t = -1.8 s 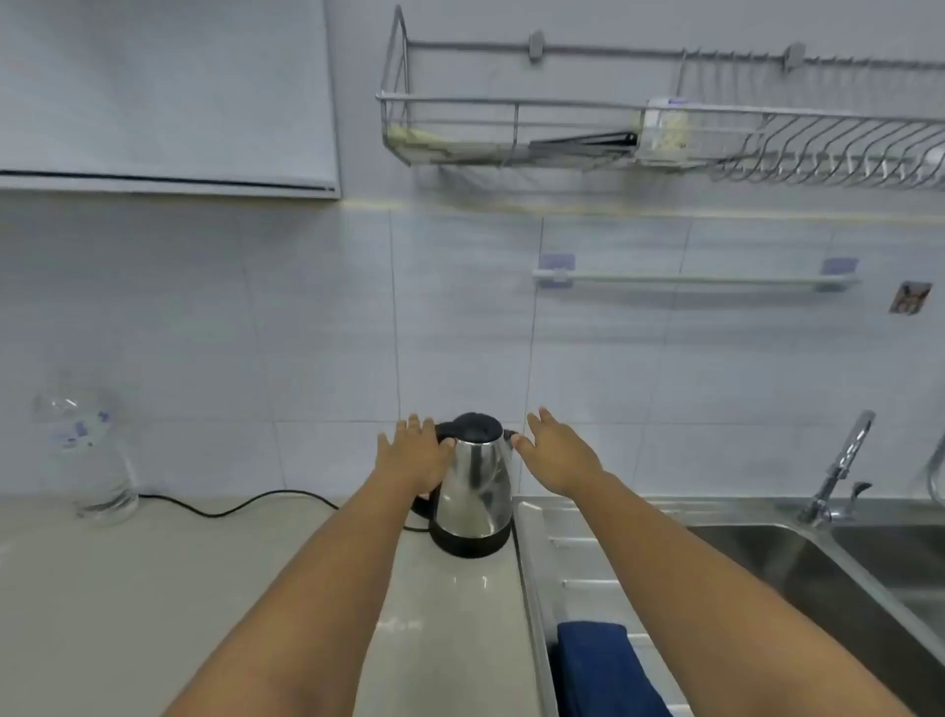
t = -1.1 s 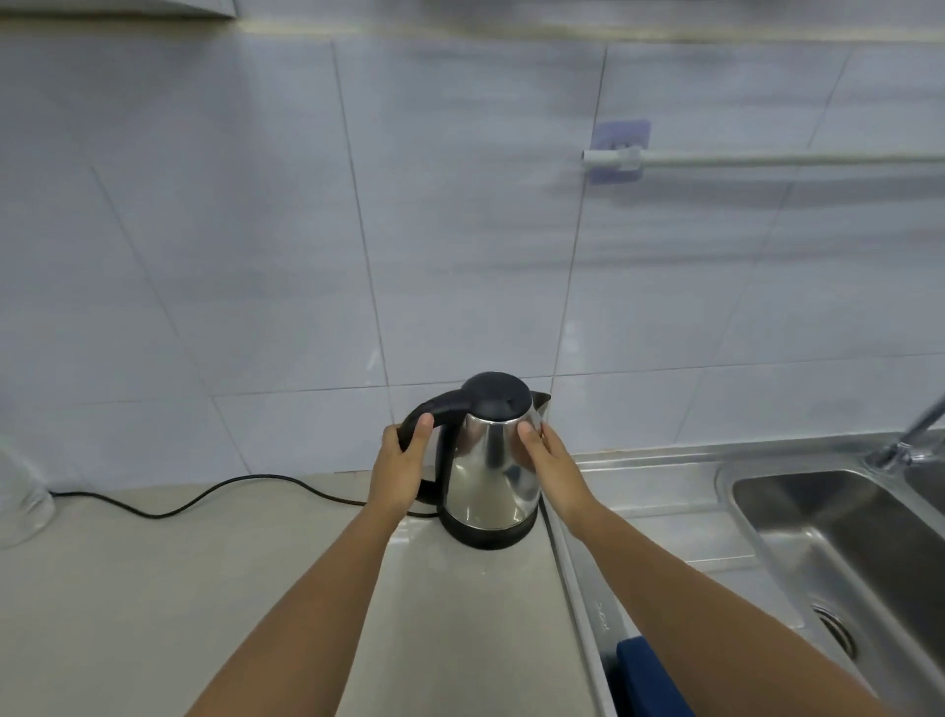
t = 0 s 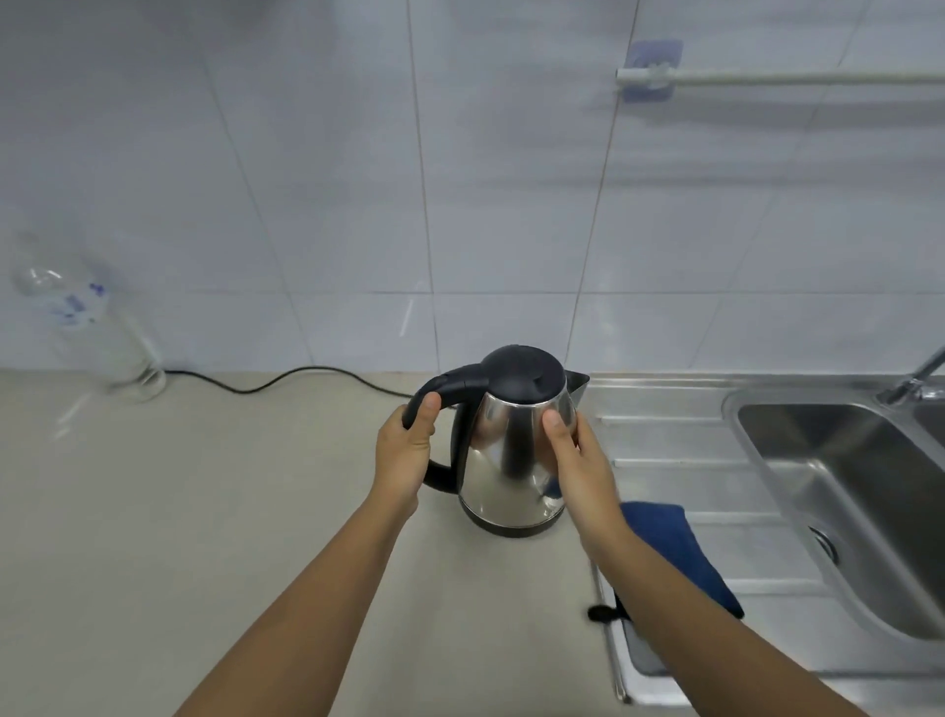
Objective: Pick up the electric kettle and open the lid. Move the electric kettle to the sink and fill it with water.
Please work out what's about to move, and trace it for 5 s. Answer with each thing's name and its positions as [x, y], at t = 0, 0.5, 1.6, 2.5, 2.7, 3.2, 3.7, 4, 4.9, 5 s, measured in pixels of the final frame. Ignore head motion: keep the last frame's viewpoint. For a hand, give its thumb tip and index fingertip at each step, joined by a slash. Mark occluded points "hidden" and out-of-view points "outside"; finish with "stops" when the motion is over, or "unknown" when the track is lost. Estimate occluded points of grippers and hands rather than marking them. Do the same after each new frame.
steel electric kettle with black lid: [514, 446] [520, 528] [526, 542] [534, 546] [533, 546] [526, 548] [503, 551] [502, 543] [506, 525] [508, 522]
left hand: [431, 393]/[440, 407] [406, 466]/[438, 484] [558, 459]/[526, 403] [546, 447]/[536, 411] [557, 445]/[533, 402] [571, 476]/[521, 380] [456, 444]/[435, 375] [416, 457]/[367, 399] [443, 475]/[432, 471] [444, 472]/[437, 471]
right hand: [550, 413]/[544, 426] [550, 515]/[551, 498] [571, 526]/[590, 486] [579, 534]/[592, 489] [576, 535]/[591, 490] [533, 568]/[597, 507] [515, 569]/[576, 516] [522, 567]/[576, 503] [522, 549]/[598, 495] [525, 542]/[592, 495]

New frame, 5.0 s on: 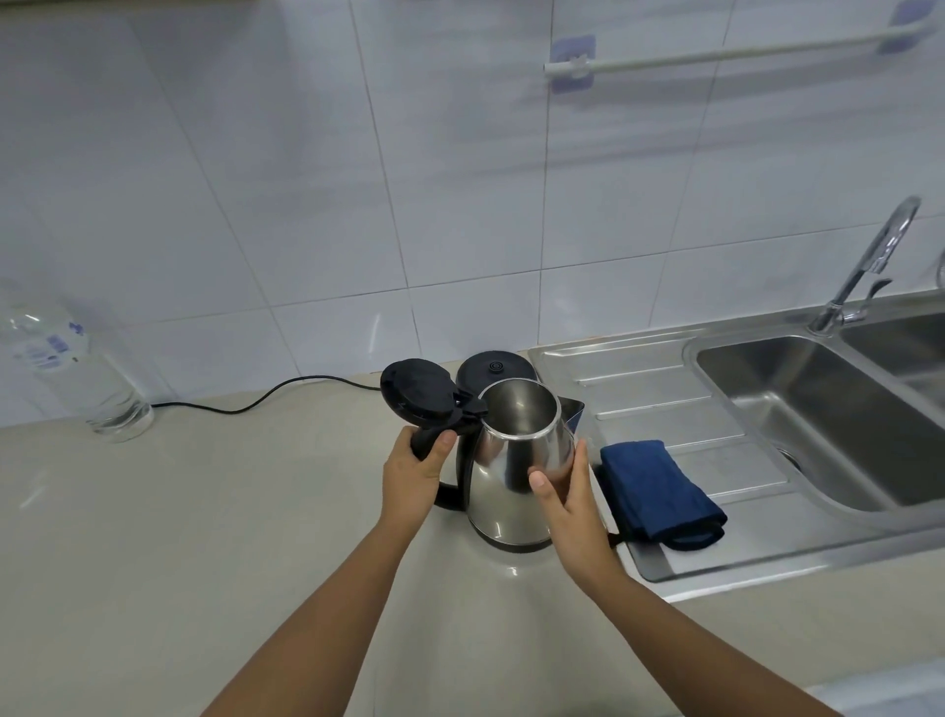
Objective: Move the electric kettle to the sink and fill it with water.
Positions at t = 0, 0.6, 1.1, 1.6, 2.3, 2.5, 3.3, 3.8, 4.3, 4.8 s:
steel electric kettle with black lid: [512, 467] [640, 384] [855, 358] [879, 346] [849, 343] stops
chrome faucet lever: [876, 288] [876, 288] [876, 288] [876, 288] [879, 288] [875, 293] [882, 297] [891, 299] stops
left hand: [448, 433]/[442, 434] [579, 336]/[561, 346] [782, 304]/[768, 325] [808, 302]/[805, 329] [799, 296]/[766, 327] [794, 295]/[765, 323] [801, 293]/[773, 322] [804, 292]/[777, 317] [801, 289]/[768, 325] [793, 298]/[774, 320]
right hand: [531, 472]/[582, 430] [665, 375]/[692, 349] [899, 340]/[907, 329] [922, 320]/[901, 326] [870, 288]/[889, 270] [867, 295]/[886, 273] [877, 312]/[884, 285] [878, 320]/[888, 292] [889, 319]/[851, 334] [885, 319]/[862, 318]

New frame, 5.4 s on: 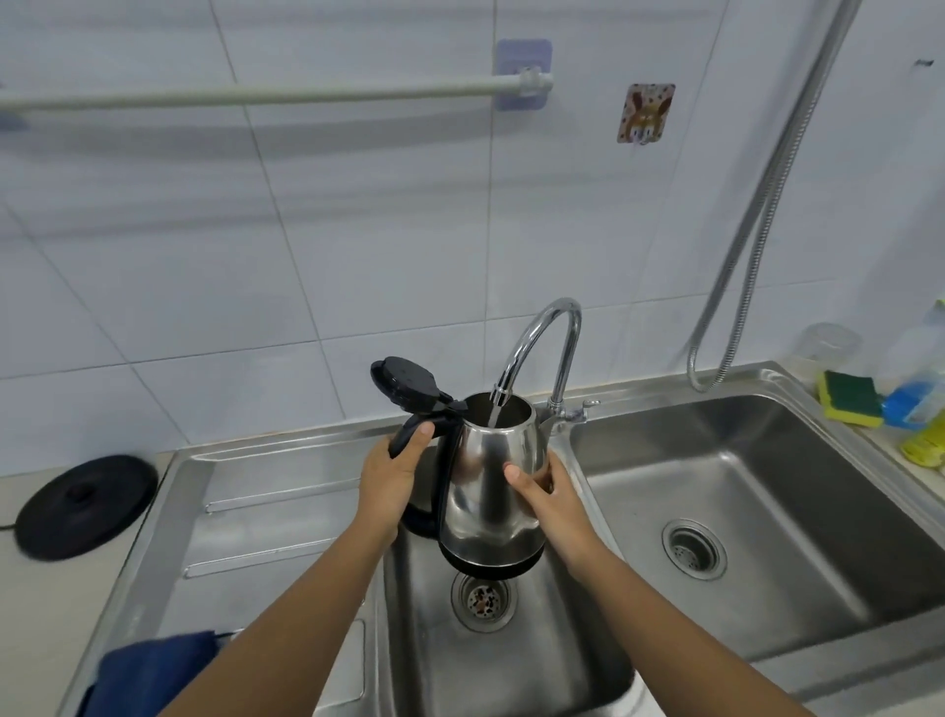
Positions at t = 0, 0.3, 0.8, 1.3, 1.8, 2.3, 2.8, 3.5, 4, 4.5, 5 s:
right hand: [503, 468]/[517, 444] [503, 466]/[522, 439] [488, 472]/[513, 445] [513, 448]/[508, 439] [514, 458]/[511, 450] [518, 463]/[510, 468] [520, 461]/[510, 463] [520, 466]/[514, 474] [518, 464]/[514, 469] [518, 462]/[515, 465] [527, 469]/[520, 477]

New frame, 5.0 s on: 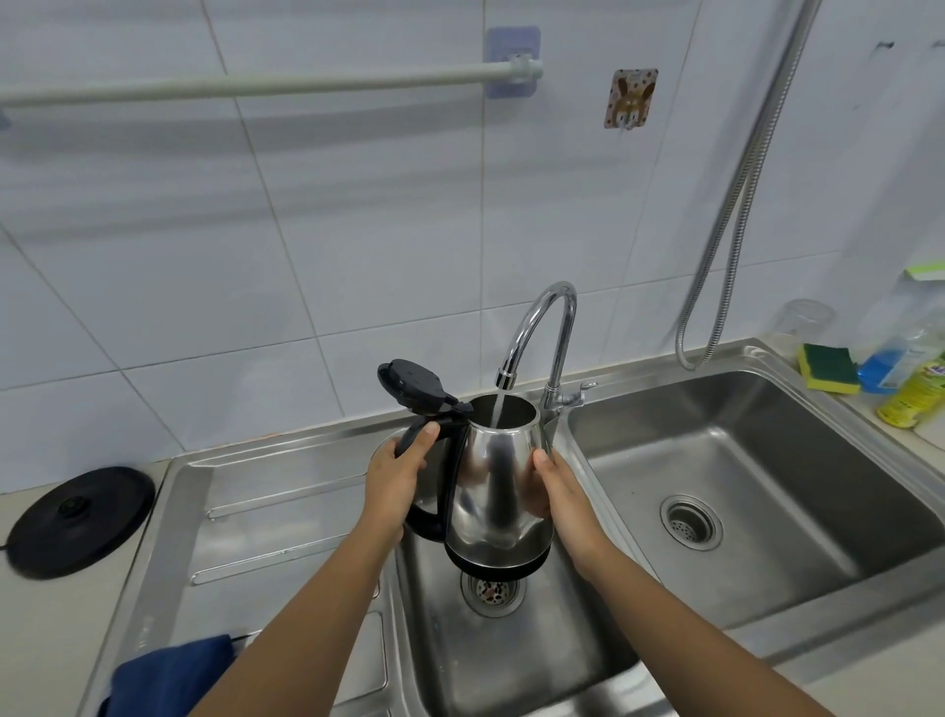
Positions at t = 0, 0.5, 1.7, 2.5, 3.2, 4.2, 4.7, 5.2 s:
steel electric kettle with black lid: [498, 485] [498, 482] [483, 473] [481, 475] [481, 476] [489, 474] [493, 477] [510, 472]
left hand: [430, 424]/[429, 446] [429, 420]/[428, 439] [413, 419]/[413, 443] [411, 420]/[411, 447] [411, 419]/[412, 444] [424, 416]/[422, 442] [425, 422]/[426, 453] [439, 424]/[439, 440]
right hand: [536, 450]/[527, 460] [532, 444]/[517, 448] [514, 430]/[509, 438] [513, 430]/[511, 441] [512, 431]/[506, 443] [520, 436]/[513, 447] [529, 442]/[514, 445] [571, 412]/[608, 379]

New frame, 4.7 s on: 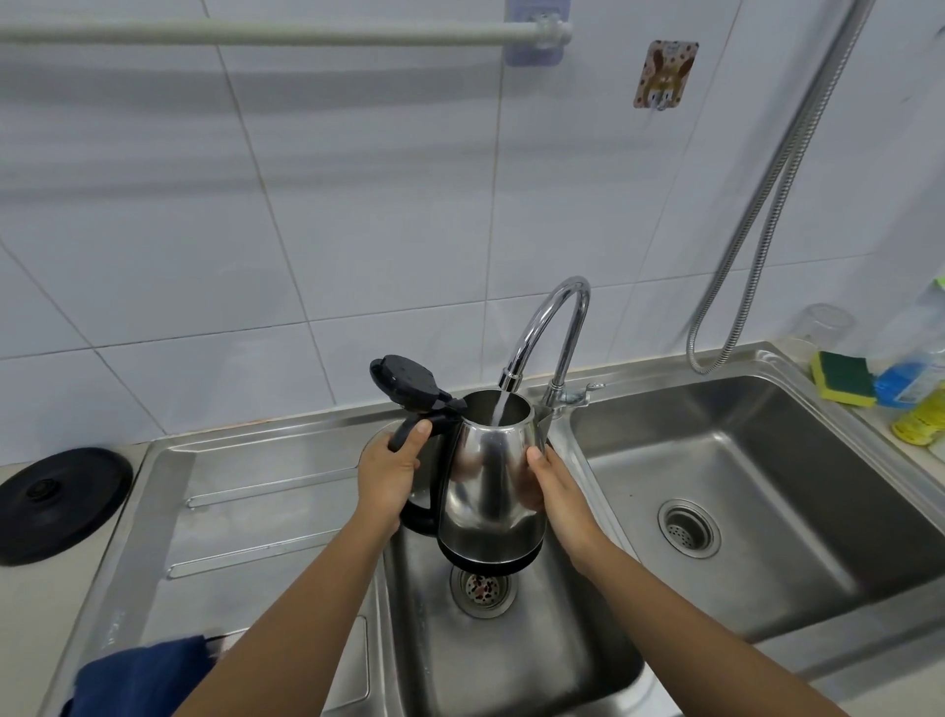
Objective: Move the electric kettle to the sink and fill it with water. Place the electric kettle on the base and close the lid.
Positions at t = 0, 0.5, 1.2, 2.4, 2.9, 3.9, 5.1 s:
steel electric kettle with black lid: [490, 482] [509, 478] [498, 475] [329, 640] outside outside outside
left hand: [420, 419]/[420, 452] [436, 424]/[435, 439] [425, 426]/[424, 442] [118, 592]/[162, 568] outside outside outside
right hand: [531, 448]/[514, 448] [575, 414]/[616, 380] [568, 372]/[614, 358] [437, 545]/[400, 579] [85, 616]/[25, 675] outside outside

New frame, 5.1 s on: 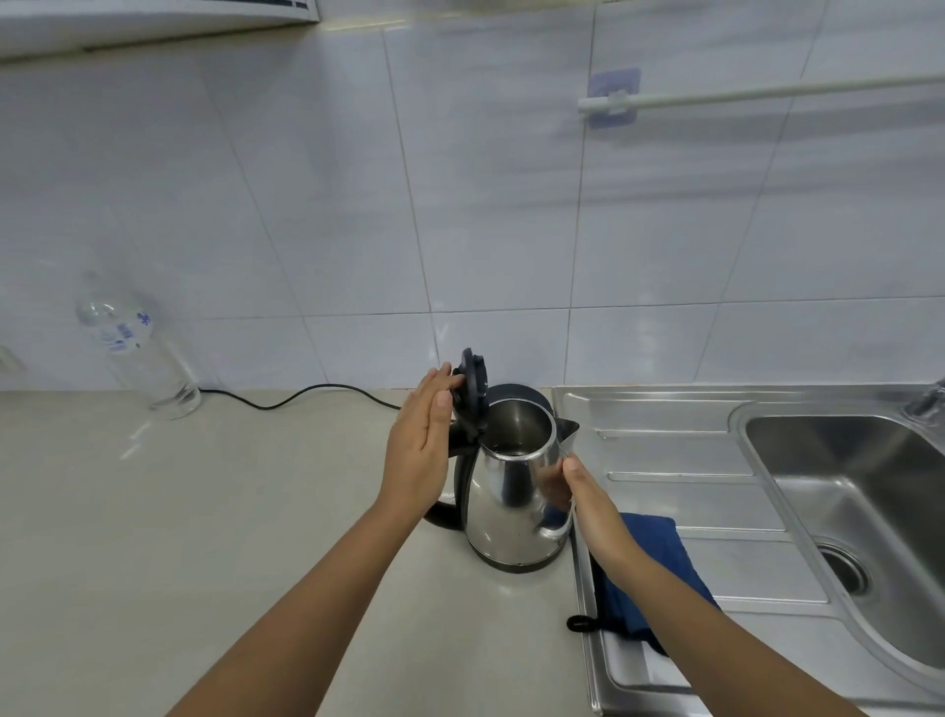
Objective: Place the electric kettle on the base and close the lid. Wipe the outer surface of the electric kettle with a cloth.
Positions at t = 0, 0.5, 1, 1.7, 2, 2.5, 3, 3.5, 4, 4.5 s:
blue cloth: [653, 572] [653, 572] [653, 572] [653, 572] [653, 572] [657, 575] [662, 573] [530, 494] [531, 496] [565, 529]
left hand: [443, 389]/[463, 370] [523, 396]/[522, 400] [533, 413]/[537, 388] [533, 414]/[537, 394] [532, 404]/[532, 395] [480, 426]/[463, 434] [479, 425]/[452, 444] stops
right hand: [568, 460]/[541, 474] [569, 460]/[550, 463] [567, 459]/[549, 466] [569, 460]/[548, 461] [568, 462]/[547, 464] [583, 562]/[630, 516] [640, 563]/[670, 516] [500, 513]/[533, 463] [481, 498]/[549, 465] [575, 503]/[573, 498]

